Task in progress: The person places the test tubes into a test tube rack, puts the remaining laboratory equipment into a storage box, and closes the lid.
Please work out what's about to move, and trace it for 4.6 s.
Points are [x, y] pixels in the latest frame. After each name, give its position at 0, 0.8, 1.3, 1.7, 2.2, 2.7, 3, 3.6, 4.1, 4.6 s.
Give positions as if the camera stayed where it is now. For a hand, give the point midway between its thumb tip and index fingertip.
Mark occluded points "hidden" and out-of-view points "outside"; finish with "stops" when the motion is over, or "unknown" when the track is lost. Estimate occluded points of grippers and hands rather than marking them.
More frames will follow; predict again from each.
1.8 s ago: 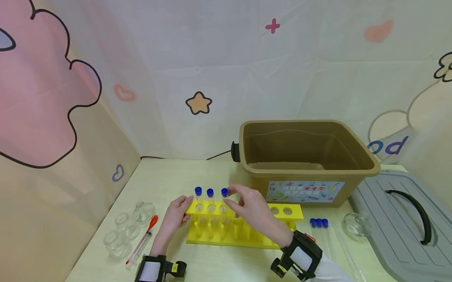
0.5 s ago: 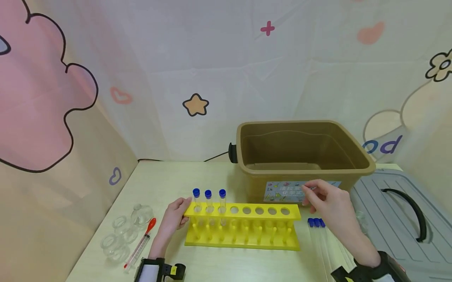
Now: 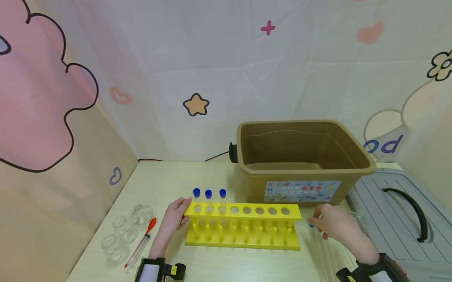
clear test tube with blue cap: [315, 240] [314, 238] [309, 237] [310, 228] [316, 222] [314, 205] [308, 195] [280, 192] [256, 190] [243, 191]
right hand: [308, 217] [309, 223] [306, 227] [307, 218] [311, 208] [311, 192] [306, 181] [283, 174] [260, 176] [247, 178]

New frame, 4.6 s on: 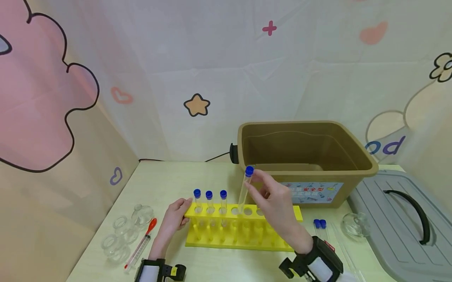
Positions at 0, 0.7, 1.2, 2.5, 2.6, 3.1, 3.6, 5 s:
clear test tube with blue cap: [244, 192] [236, 201] [236, 207] [235, 212] stops
right hand: [249, 179] [239, 188] [239, 193] [238, 200] [239, 201] [264, 194] [300, 192] [315, 227]

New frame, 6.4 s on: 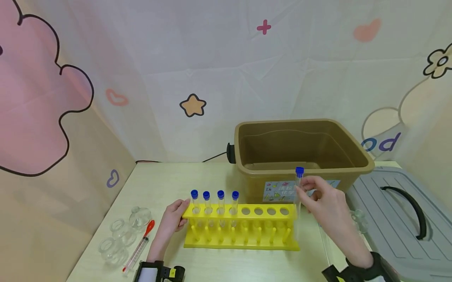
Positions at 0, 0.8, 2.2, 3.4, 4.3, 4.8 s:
clear test tube with blue cap: [299, 197] [256, 191] [249, 207] [248, 211] stops
right hand: [296, 185] [259, 181] [251, 197] [251, 201] [260, 198] [292, 193]

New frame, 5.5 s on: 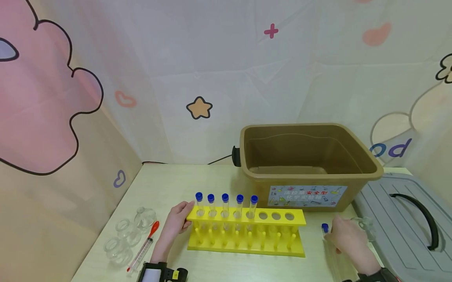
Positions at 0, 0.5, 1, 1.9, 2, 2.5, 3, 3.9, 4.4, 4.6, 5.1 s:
clear test tube with blue cap: [330, 244] [327, 235] [314, 209] [276, 192] [272, 193] [268, 195] [267, 203] [266, 210] stops
right hand: [326, 233] [323, 226] [312, 194] [279, 182] [276, 183] [271, 186] [268, 194] [268, 203] [268, 203] [270, 205] [287, 207]

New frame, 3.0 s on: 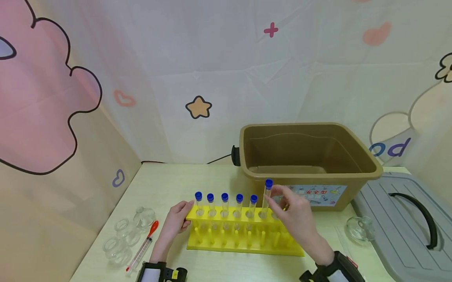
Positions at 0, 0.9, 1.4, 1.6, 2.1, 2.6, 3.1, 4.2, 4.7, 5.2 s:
clear test tube with blue cap: [238, 215] [238, 215] [238, 215] [238, 215] [238, 215] [238, 215] [238, 215] [230, 208] [220, 204] [220, 203]
clear test tube with blue cap: [251, 215] [251, 215] [251, 215] [251, 215] [251, 215] [251, 215] [251, 215] [231, 208] [220, 204] [220, 203]
clear test tube with blue cap: [266, 202] [265, 210] [266, 211] [266, 211] [265, 211] [265, 211] [265, 211] [244, 208] [233, 205] [232, 204]
yellow test tube rack: [245, 230] [245, 230] [245, 230] [245, 230] [245, 230] [245, 230] [245, 229] [229, 222] [218, 219] [218, 218]
left hand: [199, 202] [199, 202] [199, 202] [199, 202] [198, 201] [198, 201] [197, 200] [228, 215] [234, 218] [232, 215]
right hand: [268, 193] [267, 202] [267, 203] [270, 204] [286, 207] [287, 210] [286, 211] [267, 213] [256, 211] [261, 212]

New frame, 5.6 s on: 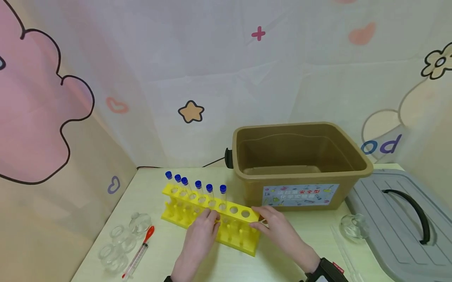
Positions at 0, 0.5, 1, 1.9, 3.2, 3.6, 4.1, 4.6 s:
clear test tube with blue cap: [212, 204] [205, 201] [203, 200] [191, 187] [174, 174] [170, 172] [167, 170] [166, 169]
clear test tube with blue cap: [212, 204] [205, 201] [203, 200] [191, 187] [174, 174] [170, 172] [167, 170] [166, 169]
clear test tube with blue cap: [223, 204] [217, 202] [214, 201] [201, 188] [184, 173] [181, 171] [178, 169] [177, 167]
yellow test tube rack: [210, 219] [204, 215] [202, 214] [191, 201] [174, 187] [171, 185] [167, 182] [165, 181]
brown plastic storage box: [299, 166] [299, 166] [299, 166] [299, 166] [290, 167] [280, 168] [279, 169] [274, 172]
left hand: [224, 215] [242, 217] [238, 213] [225, 198] [207, 180] [205, 177] [202, 173] [201, 172]
right hand: [253, 212] [245, 210] [255, 203] [326, 174] [313, 178] [304, 179] [303, 180] [299, 183]

